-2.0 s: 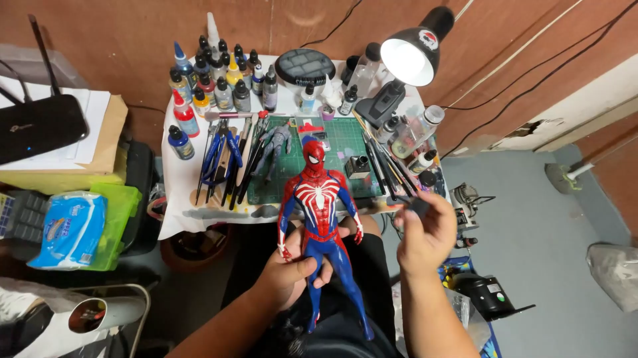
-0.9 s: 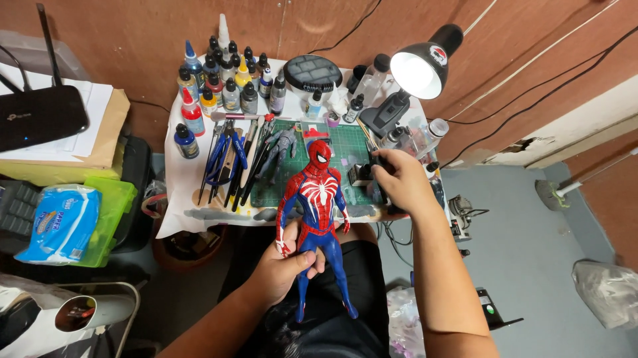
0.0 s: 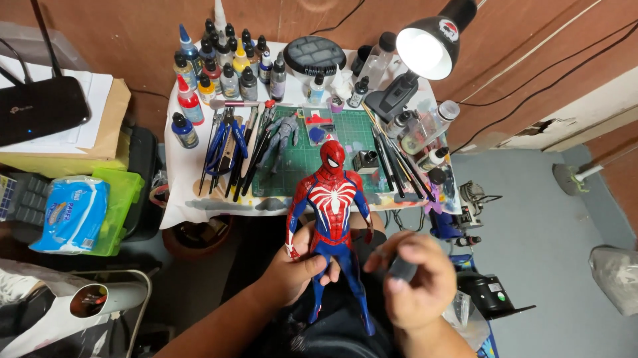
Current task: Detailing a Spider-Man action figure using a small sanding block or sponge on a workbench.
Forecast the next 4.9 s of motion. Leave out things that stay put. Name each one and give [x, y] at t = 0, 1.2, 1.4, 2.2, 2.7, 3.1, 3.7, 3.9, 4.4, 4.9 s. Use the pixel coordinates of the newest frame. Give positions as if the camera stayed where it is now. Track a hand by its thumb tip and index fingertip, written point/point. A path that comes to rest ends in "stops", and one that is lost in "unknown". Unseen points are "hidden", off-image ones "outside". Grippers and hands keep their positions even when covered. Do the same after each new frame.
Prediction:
Spider-Man action figure: [332, 227] [339, 235] stops
small black block-shaped applicator: [402, 270] [365, 279] [365, 279] [363, 280] [363, 280] [364, 279] [369, 284] [370, 284] [368, 283] [361, 282]
left hand: [327, 257]/[342, 224] [339, 270]/[342, 230] stops
right hand: [394, 278]/[400, 252] [354, 283]/[371, 265] [352, 283]/[371, 263] [352, 283]/[369, 265] [352, 282]/[368, 264] [351, 282]/[368, 264] [359, 288]/[376, 269] [358, 288]/[376, 269] [358, 287]/[375, 269] [352, 285]/[370, 268]

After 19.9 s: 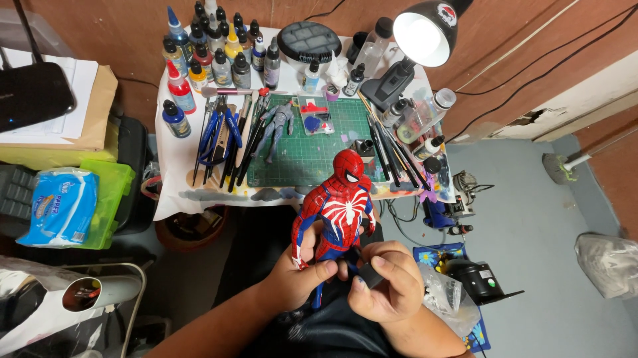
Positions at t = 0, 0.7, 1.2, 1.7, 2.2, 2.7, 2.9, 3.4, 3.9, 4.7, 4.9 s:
Spider-Man action figure: [337, 231] [337, 231] [337, 230] [337, 230] [336, 229] [335, 231] [335, 230] [335, 218] stops
small black block-shaped applicator: [370, 274] [370, 274] [370, 275] [370, 275] [373, 276] [370, 278] [369, 277] [367, 264] [370, 256] [368, 258] [368, 262]
left hand: [340, 265]/[349, 230] [339, 265]/[348, 230] [339, 265]/[348, 230] [340, 265]/[348, 229] [338, 264]/[346, 223] [338, 266]/[347, 227] [338, 265]/[345, 225] [336, 254]/[341, 218] [335, 249]/[341, 216] stops
right hand: [358, 277]/[378, 260] [359, 277]/[378, 260] [359, 278]/[379, 259] [359, 277]/[378, 259] [361, 279]/[380, 262] [360, 280]/[377, 263] [359, 280]/[377, 261] [356, 267]/[373, 249] [359, 260]/[375, 243] [357, 262]/[372, 245] [357, 266]/[372, 247]

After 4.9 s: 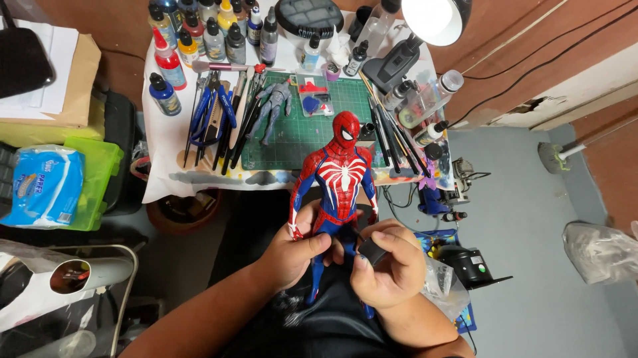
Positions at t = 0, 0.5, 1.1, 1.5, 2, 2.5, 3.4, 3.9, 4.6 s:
Spider-Man action figure: [336, 203] [337, 212] stops
left hand: [332, 239]/[342, 206] [335, 248]/[346, 210] stops
right hand: [360, 256]/[376, 236] [364, 264]/[382, 242] [358, 260]/[379, 245] stops

